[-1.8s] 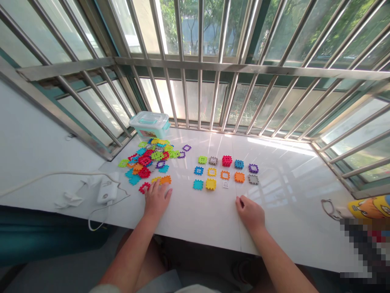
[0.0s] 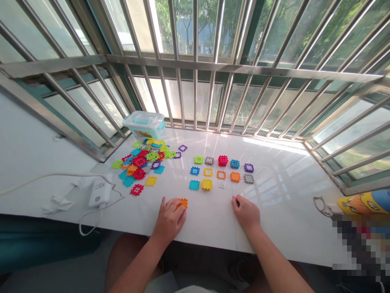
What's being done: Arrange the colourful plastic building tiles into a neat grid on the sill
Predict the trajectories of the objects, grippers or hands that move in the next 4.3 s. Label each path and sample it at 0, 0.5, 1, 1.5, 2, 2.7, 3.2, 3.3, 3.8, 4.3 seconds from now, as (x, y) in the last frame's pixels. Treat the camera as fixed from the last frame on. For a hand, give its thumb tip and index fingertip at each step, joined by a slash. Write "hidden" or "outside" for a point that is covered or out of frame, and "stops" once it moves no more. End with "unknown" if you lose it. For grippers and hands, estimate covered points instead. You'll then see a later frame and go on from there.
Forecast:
solid orange square tile: (182, 203) (219, 216) (220, 215) (220, 215) (220, 215) (220, 215) (220, 215) (219, 217) (235, 181) (236, 176)
left hand: (183, 211)/(186, 210) (213, 218)/(215, 212) (175, 180)/(173, 186) stops
right hand: (235, 198)/(238, 207) (235, 198)/(238, 206) (231, 197)/(231, 194) (223, 188)/(224, 182) (222, 192)/(223, 188) (222, 178)/(221, 172) (220, 222)/(219, 208) (222, 227)/(219, 214) (238, 188)/(236, 179) (240, 181)/(238, 172)

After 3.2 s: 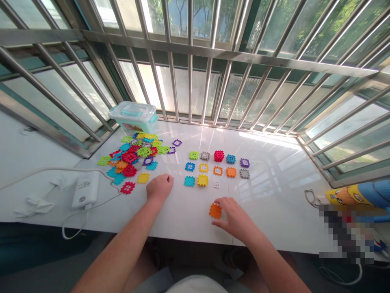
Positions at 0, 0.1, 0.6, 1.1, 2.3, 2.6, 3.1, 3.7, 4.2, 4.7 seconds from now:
solid orange square tile: (216, 211) (215, 212) (231, 176) (231, 172) stops
left hand: (168, 177)/(167, 182) (168, 177)/(167, 182) (168, 177)/(168, 182) (168, 177)/(167, 182) (168, 177)/(167, 182) (168, 177)/(167, 182) (168, 177)/(167, 182) (168, 177)/(168, 183) (168, 177)/(168, 182) (162, 177)/(161, 187)
right hand: (216, 218)/(215, 204) (218, 223)/(215, 210) (234, 184)/(232, 175) (235, 176)/(234, 168) (231, 176)/(229, 166) (231, 176)/(229, 165) (231, 177)/(228, 166) (231, 183)/(232, 177) (226, 201)/(232, 208) (227, 200)/(232, 207)

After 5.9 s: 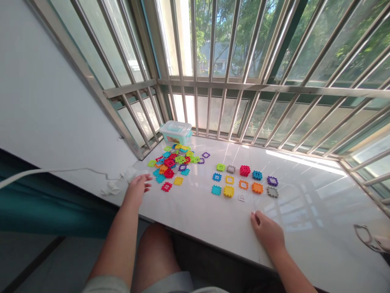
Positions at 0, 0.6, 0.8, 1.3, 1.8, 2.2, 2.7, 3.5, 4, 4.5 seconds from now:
red square lattice tile: (166, 186) (172, 197) (185, 202) (218, 201) (228, 211) (232, 214) (232, 214) (246, 183) (245, 167) (245, 167)
left hand: (145, 177)/(147, 177) (174, 199)/(173, 194) (185, 204)/(188, 197) (210, 213)/(213, 208) (226, 227)/(232, 218) (202, 183)/(200, 184) (201, 177)/(200, 179) stops
right hand: (253, 215)/(258, 224) (253, 215)/(257, 223) (253, 215)/(257, 223) (254, 215)/(258, 223) (254, 214)/(258, 223) (254, 214)/(258, 223) (249, 216)/(251, 221) (252, 190)/(248, 180) (249, 172)/(246, 162) (249, 173)/(245, 163)

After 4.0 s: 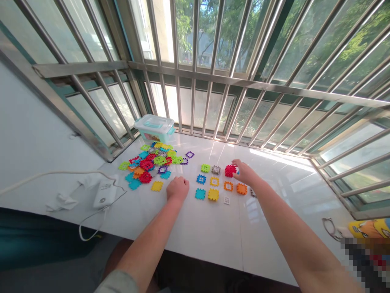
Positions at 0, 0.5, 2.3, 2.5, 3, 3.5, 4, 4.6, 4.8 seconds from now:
solid yellow square tile: (157, 186) (157, 186) (183, 190) (211, 193) stops
right hand: (234, 174)/(232, 163) (234, 174)/(231, 164) (183, 197)/(183, 185) (210, 199)/(210, 187) (215, 199)/(214, 185) (214, 199)/(213, 185) (214, 212)/(214, 215) (211, 221)/(214, 228) (211, 221)/(213, 225)

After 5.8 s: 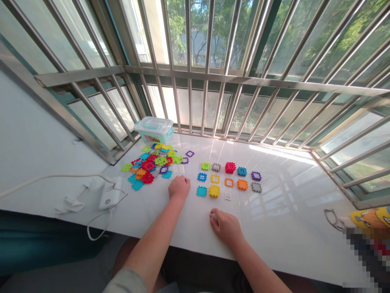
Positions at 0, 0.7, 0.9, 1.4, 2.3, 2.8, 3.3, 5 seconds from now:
right hand: (213, 216)/(212, 214) (213, 216)/(211, 211) (214, 216)/(215, 205) (214, 216)/(212, 209) (213, 216)/(213, 219) (213, 215)/(213, 217) stops

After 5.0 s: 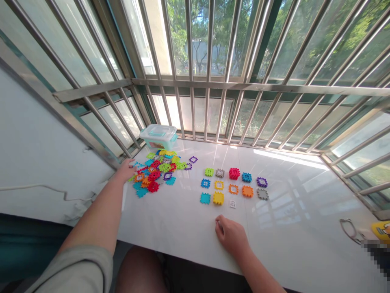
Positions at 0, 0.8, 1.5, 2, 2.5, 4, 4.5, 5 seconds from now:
red triangular tile: hidden (140, 166) (138, 163) (190, 208) (192, 208) (197, 216) (208, 222) (219, 230)
blue triangular tile: hidden hidden hidden (184, 198) (197, 220) (250, 208) stops
left hand: (139, 167)/(136, 163) (142, 169)/(140, 170) (141, 165)/(135, 165) (189, 210)/(191, 204) (194, 218)/(193, 215) (191, 233)/(196, 226) (195, 237)/(202, 227) (194, 236)/(199, 232)
right hand: (219, 224)/(218, 224) (219, 224)/(218, 225) (220, 224)/(218, 225) (220, 224)/(218, 224) (219, 224)/(218, 223) (242, 222)/(240, 210) (215, 247)/(208, 231) (223, 253)/(216, 239)

